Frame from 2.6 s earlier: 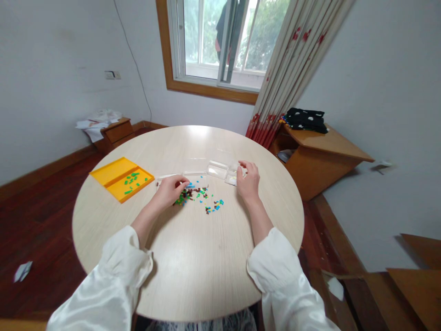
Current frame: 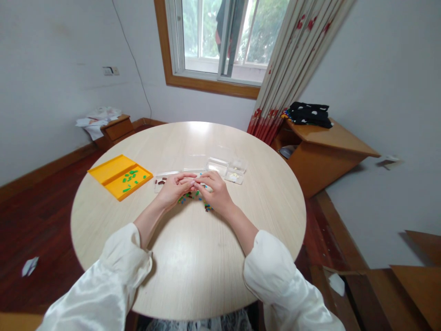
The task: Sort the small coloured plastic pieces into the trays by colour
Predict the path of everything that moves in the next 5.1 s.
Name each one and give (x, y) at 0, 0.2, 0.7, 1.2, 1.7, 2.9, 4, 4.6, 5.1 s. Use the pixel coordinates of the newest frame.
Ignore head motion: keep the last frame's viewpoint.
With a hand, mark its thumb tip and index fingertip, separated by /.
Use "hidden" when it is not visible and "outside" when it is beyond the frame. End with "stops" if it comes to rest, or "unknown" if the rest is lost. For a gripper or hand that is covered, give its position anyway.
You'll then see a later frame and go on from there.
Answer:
small white plastic piece: (196, 180) (199, 179) (238, 167) hidden hidden hidden hidden hidden hidden
left hand: (197, 182)/(196, 177) (195, 179)/(195, 179) (186, 190)/(188, 192) (185, 192)/(188, 196) (185, 180)/(187, 181) (183, 168)/(178, 181) (188, 177)/(184, 178) stops
right hand: (195, 183)/(191, 184) (201, 179)/(198, 181) (240, 169)/(236, 167) (209, 180)/(203, 178) (193, 192)/(187, 190) (236, 166)/(233, 165) (237, 177)/(235, 169) stops

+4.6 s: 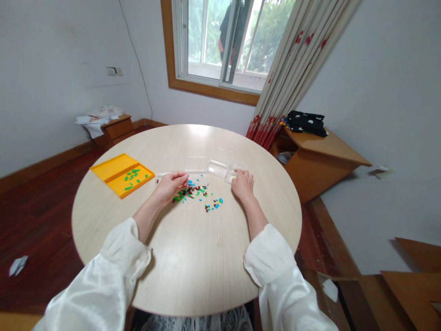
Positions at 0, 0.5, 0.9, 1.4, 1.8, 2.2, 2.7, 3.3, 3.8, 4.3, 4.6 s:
small white plastic piece: (187, 175) (188, 175) (190, 175) (195, 180) (199, 182) (239, 169) hidden hidden hidden hidden hidden
left hand: (190, 177)/(187, 177) (190, 177)/(187, 177) (192, 178)/(190, 177) (197, 182)/(197, 181) (197, 182)/(196, 190) (190, 173)/(190, 179) stops
right hand: (236, 179)/(235, 171) (237, 179)/(235, 172) (238, 177)/(236, 168) (198, 184)/(194, 179) (202, 181)/(201, 183) (240, 172)/(237, 169) (208, 193)/(206, 193) (209, 192)/(208, 194) (212, 181)/(211, 183) (221, 173)/(222, 163) (215, 181)/(210, 181)

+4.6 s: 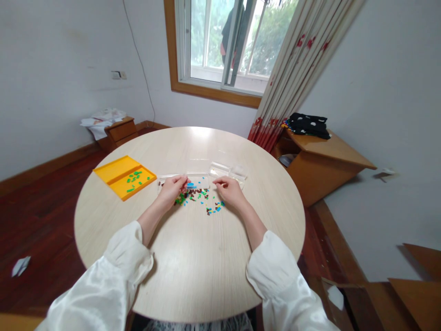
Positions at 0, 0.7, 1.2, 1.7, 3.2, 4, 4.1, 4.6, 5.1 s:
left hand: (191, 176)/(190, 183) (188, 177)/(188, 181) (186, 177)/(187, 182) (187, 177)/(187, 182) (175, 196)/(176, 199) stops
right hand: (217, 184)/(212, 184) (206, 201)/(203, 202) (209, 204)/(206, 206) (209, 191)/(205, 192) (187, 205)/(181, 206) (184, 207)/(181, 209) stops

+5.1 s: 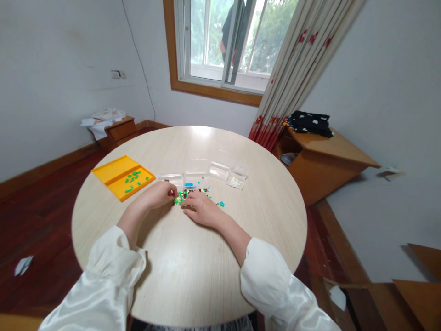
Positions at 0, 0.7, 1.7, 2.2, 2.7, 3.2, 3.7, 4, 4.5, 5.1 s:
left hand: (171, 198)/(176, 200) (178, 187)/(180, 190) (190, 184)/(192, 183) (190, 182)/(188, 182) (190, 180)/(187, 182) (189, 179)/(186, 178) (177, 173)/(176, 173) (175, 172)/(173, 172) (185, 178)/(182, 177) (198, 191)/(193, 189)
right hand: (184, 209)/(182, 210) (211, 182)/(208, 183) (223, 180)/(216, 178) (222, 196)/(217, 197) (222, 201)/(219, 203) (221, 198)/(217, 201) (218, 195)/(215, 197) (217, 189)/(214, 190) (219, 188)/(213, 187) (213, 196)/(208, 195)

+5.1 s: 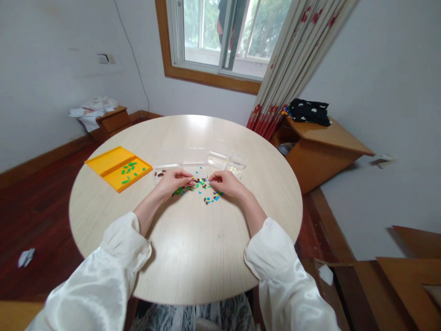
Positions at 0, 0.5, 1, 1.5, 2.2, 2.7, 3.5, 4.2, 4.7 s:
small yellow plastic piece: hidden hidden (214, 195) (216, 194) (208, 177) (196, 177) (195, 176) (191, 172) (166, 156)
left hand: (197, 179)/(192, 178) (196, 178)/(191, 178) (196, 179)/(191, 178) (196, 179)/(190, 177) (195, 179)/(192, 176) (195, 176)/(191, 175) (198, 177)/(194, 175) (197, 176)/(194, 173) (171, 158)/(168, 157)
right hand: (212, 184)/(207, 184) (215, 196)/(213, 195) (217, 195)/(214, 196) (221, 196)/(214, 196) (208, 179)/(209, 178) (198, 177)/(196, 178) (199, 178)/(195, 181) (201, 173)/(197, 172) (200, 178)/(194, 178)

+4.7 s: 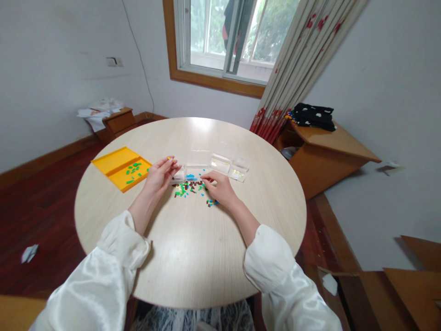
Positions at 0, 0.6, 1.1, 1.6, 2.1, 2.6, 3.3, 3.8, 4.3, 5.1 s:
small yellow plastic piece: (171, 158) (171, 160) (176, 161) (181, 164) (183, 167) (186, 169) (192, 174) (196, 175) (199, 179) (200, 177)
small yellow plastic piece: hidden hidden hidden hidden (211, 197) (210, 196) (205, 183) (203, 182) (202, 180) (202, 177)
left hand: (176, 160)/(173, 158) (174, 159)/(171, 157) (178, 163)/(175, 160) (181, 166)/(176, 162) (186, 170)/(184, 167) (190, 172)/(187, 169) (196, 177)/(192, 173) (201, 178)/(196, 175) (203, 181)/(199, 180) (204, 180)/(200, 178)
right hand: (203, 180)/(198, 180) (185, 201)/(180, 200) (219, 187)/(212, 190) (216, 204)/(212, 203) (214, 200)/(213, 200) (214, 196)/(210, 199) (207, 183)/(207, 182) (206, 181)/(204, 182) (206, 182)/(202, 183) (204, 178)/(197, 179)

